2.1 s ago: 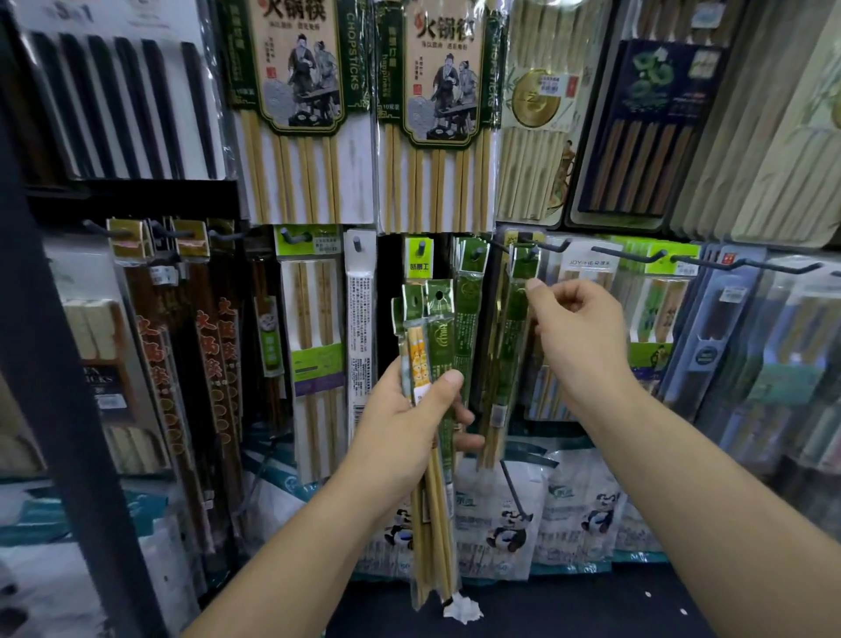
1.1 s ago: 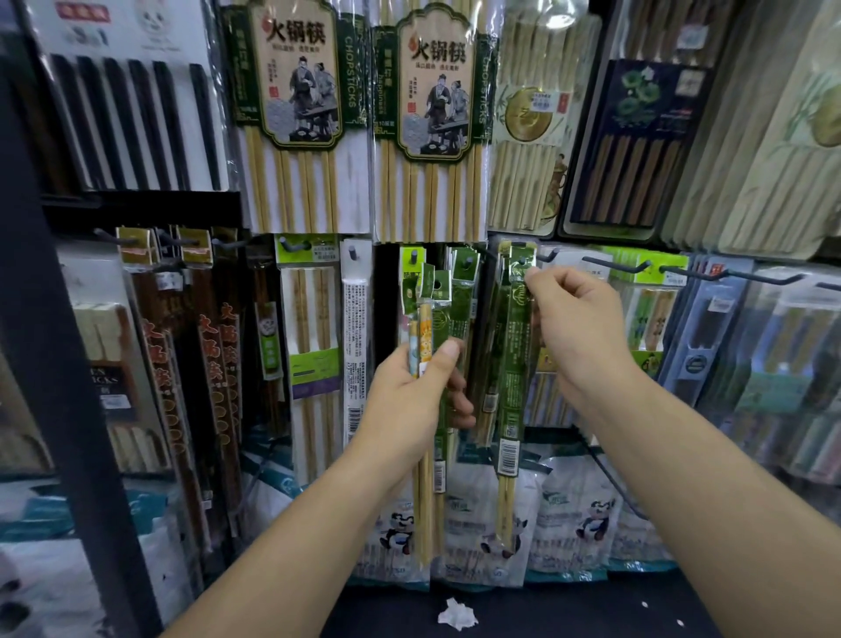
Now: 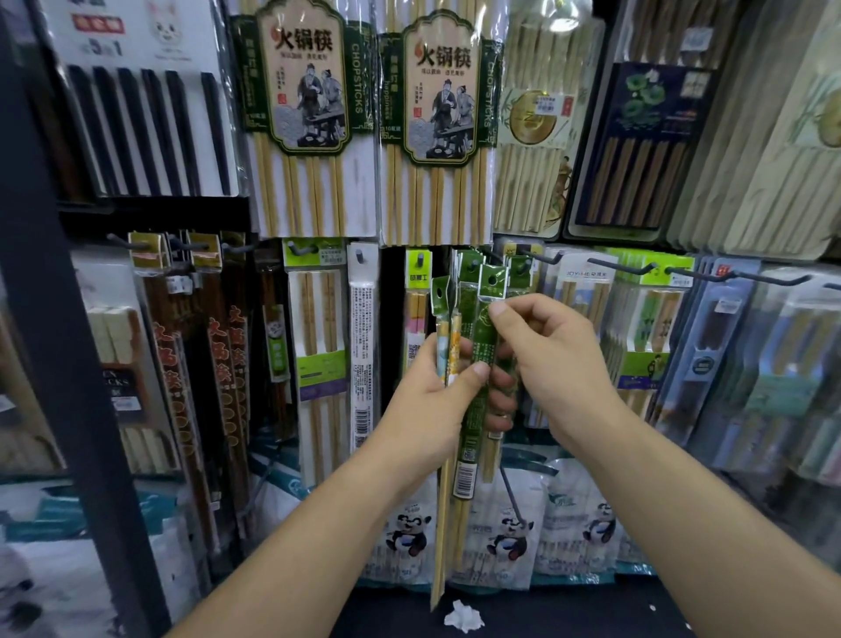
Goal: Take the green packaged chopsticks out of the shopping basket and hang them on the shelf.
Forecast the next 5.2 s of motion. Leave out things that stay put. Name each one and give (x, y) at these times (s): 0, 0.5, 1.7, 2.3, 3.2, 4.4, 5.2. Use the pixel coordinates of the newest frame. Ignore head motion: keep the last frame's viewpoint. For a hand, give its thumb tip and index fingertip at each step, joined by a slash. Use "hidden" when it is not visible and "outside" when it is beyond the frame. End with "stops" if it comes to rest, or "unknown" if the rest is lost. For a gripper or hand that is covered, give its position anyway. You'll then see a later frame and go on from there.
green chopstick pack: (473, 414) (508, 396) (506, 369) (493, 362) hidden hidden hidden
green pack of orange-tipped chopsticks: (448, 437) (433, 428) (457, 427) (510, 385) (505, 363) hidden hidden
green pack of blue-tipped chopsticks: (439, 434) hidden (434, 428) (439, 436) (460, 421) (507, 387) (508, 368)
left hand: (480, 361)/(478, 351) (461, 360)/(462, 372) (467, 351)/(472, 359) (466, 353)/(485, 367) (477, 346)/(485, 360) (517, 331)/(516, 320) (523, 300)/(486, 299)
right hand: (496, 299)/(490, 320) (532, 280)/(526, 301) (535, 285)/(534, 301) (538, 272)/(527, 297) (539, 270)/(534, 299) (538, 262)/(533, 294) (516, 319)/(525, 285)

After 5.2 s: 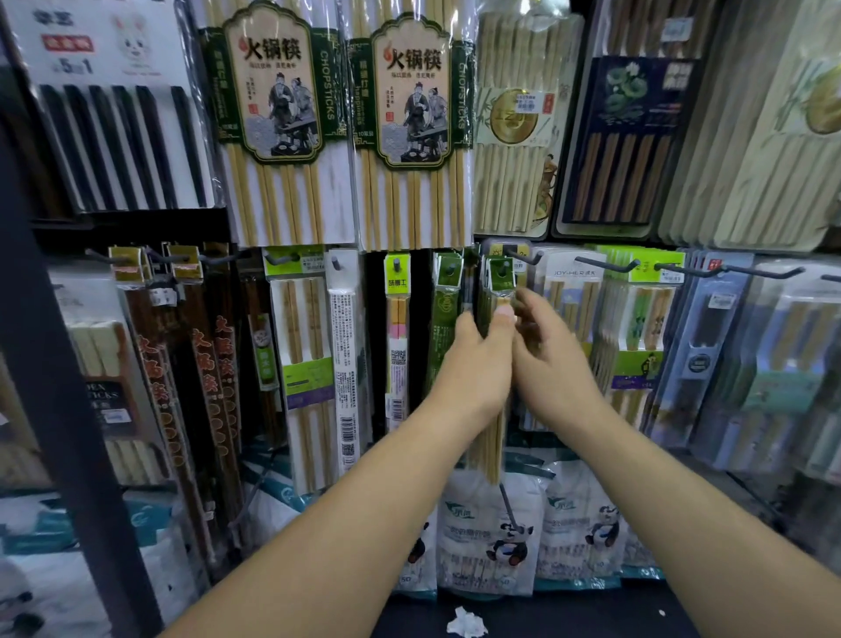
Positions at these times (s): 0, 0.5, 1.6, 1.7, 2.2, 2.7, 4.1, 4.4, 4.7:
left hand: (504, 302)/(471, 301) (487, 287)/(467, 286) (328, 604)/(333, 621) outside outside outside outside outside outside
right hand: (499, 322)/(509, 287) (474, 357)/(488, 299) (433, 632)/outside outside outside outside outside outside outside

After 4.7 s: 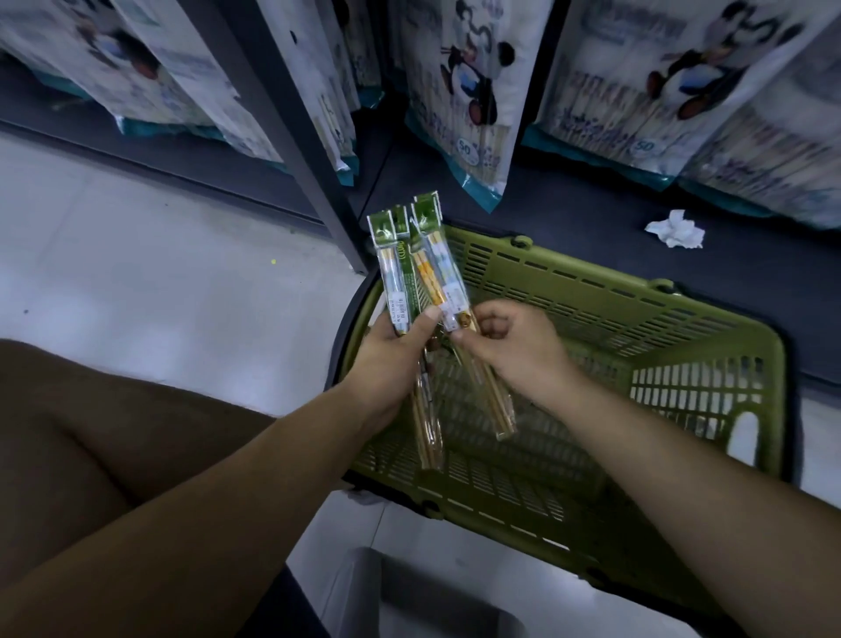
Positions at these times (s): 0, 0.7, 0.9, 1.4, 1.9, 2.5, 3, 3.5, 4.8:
green chopstick pack: hidden hidden hidden hidden (496, 333) (836, 226) hidden hidden hidden
left hand: (434, 306)/(437, 301) (425, 309)/(428, 317) (424, 307)/(426, 317) (426, 306)/(428, 317) (474, 285)/(468, 293) outside/(809, 89) unknown
right hand: (452, 337)/(458, 331) (493, 371)/(514, 333) (492, 379)/(514, 337) (499, 374)/(505, 356) (462, 346)/(498, 354) outside unknown

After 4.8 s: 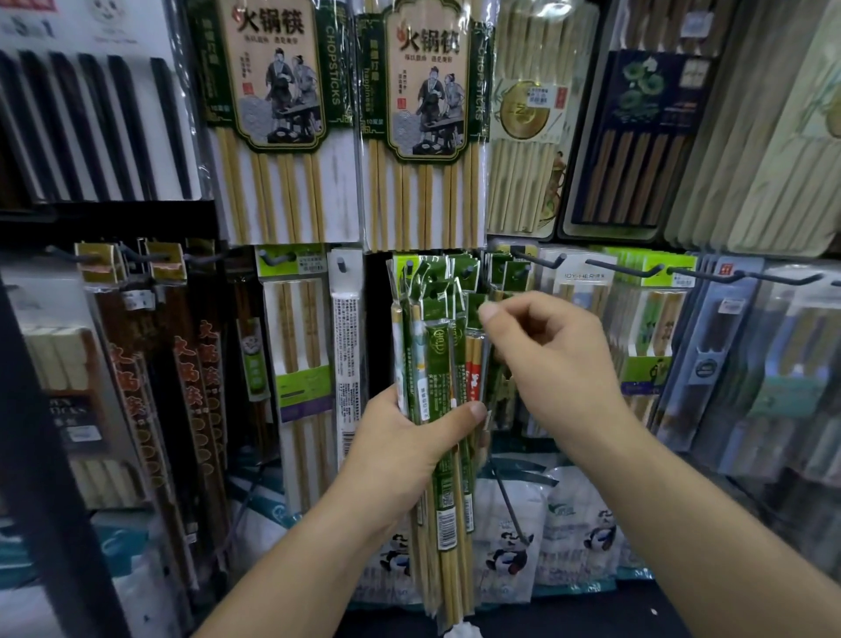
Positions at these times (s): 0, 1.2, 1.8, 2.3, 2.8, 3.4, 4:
green pack of red-tipped chopsticks: (470, 441) (501, 375) (501, 375) (501, 375) hidden hidden hidden
green chopstick pack: (459, 441) (472, 445) (509, 395) (522, 398) (511, 388) (496, 374) (496, 374)
green pack of blue-tipped chopsticks: hidden hidden hidden (465, 448) (500, 407) (521, 400) (516, 382)
left hand: (483, 407)/(471, 386) (491, 416)/(473, 385) (466, 413)/(449, 398) (471, 416)/(449, 397) (468, 410)/(446, 390) (482, 416)/(437, 382) (477, 421)/(441, 389)
right hand: (484, 303)/(480, 327) (477, 305)/(470, 320) (534, 271)/(526, 300) (529, 284)/(528, 307) (530, 276)/(516, 301) (532, 274)/(530, 306) (527, 282)/(535, 299)

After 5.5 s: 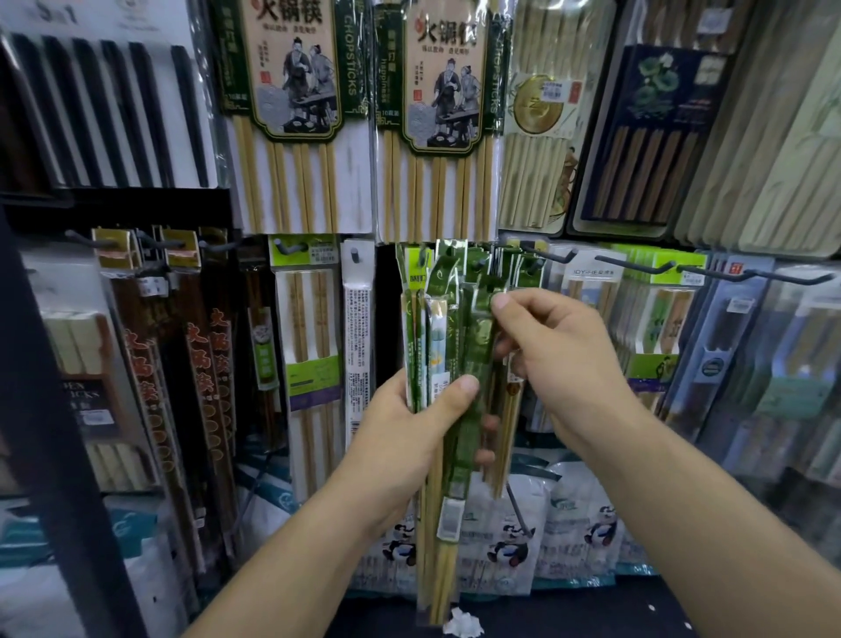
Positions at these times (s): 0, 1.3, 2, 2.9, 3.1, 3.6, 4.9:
green chopstick pack: (461, 450) (513, 369) (510, 372) (510, 372) (510, 372) hidden hidden
green chopstick pack: (447, 434) (447, 432) (541, 417) (533, 412) (536, 400) (509, 379) hidden
green chopstick pack: hidden hidden (446, 443) (446, 442) (446, 441) (455, 444) (511, 397)
left hand: (475, 385)/(470, 376) (460, 388)/(463, 377) (452, 383)/(451, 377) (455, 385)/(455, 375) (460, 384)/(460, 380) (483, 402)/(469, 376) (446, 377)/(438, 388)
right hand: (497, 293)/(485, 312) (541, 272)/(547, 294) (545, 266)/(550, 313) (540, 270)/(545, 318) (535, 275)/(538, 322) (486, 313)/(482, 334) (542, 270)/(544, 303)

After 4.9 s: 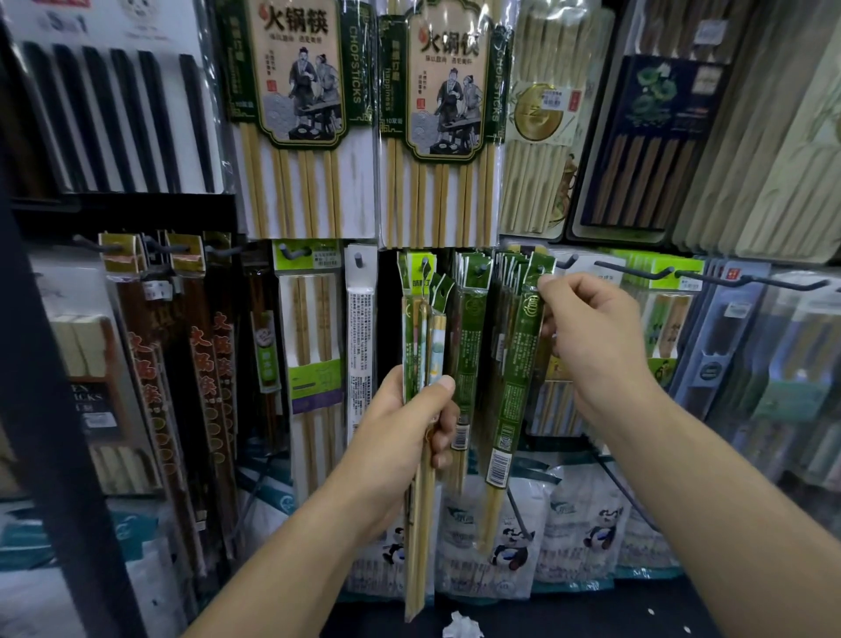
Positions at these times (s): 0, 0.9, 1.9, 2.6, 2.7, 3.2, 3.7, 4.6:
green pack of blue-tipped chopsticks: (427, 445) (454, 441) (517, 412) (511, 375) (506, 377) (508, 378) (508, 378) hidden
green pack of orange-tipped chopsticks: hidden (439, 434) (435, 439) (433, 441) (440, 439) (462, 440) (526, 409) (513, 387)
green pack of blue-tipped chopsticks: hidden (422, 441) (417, 443) (416, 446) (421, 442) (438, 440) (428, 443) (447, 434)
green chopstick pack: (410, 428) (410, 408) (407, 413) (405, 413) (409, 413) (421, 417) (414, 423) (422, 421)
left hand: (448, 381)/(440, 391) (474, 392)/(467, 379) (451, 379)/(452, 381) (442, 377)/(458, 385) (451, 378)/(467, 386) (465, 390)/(484, 388) (445, 385)/(466, 383) (462, 388)/(465, 381)
right hand: (543, 276)/(544, 308) (475, 317)/(473, 334) (540, 271)/(536, 297) (541, 286)/(546, 312) (534, 290)/(537, 314) (497, 308)/(490, 329) (545, 272)/(538, 304) (513, 302)/(506, 320)

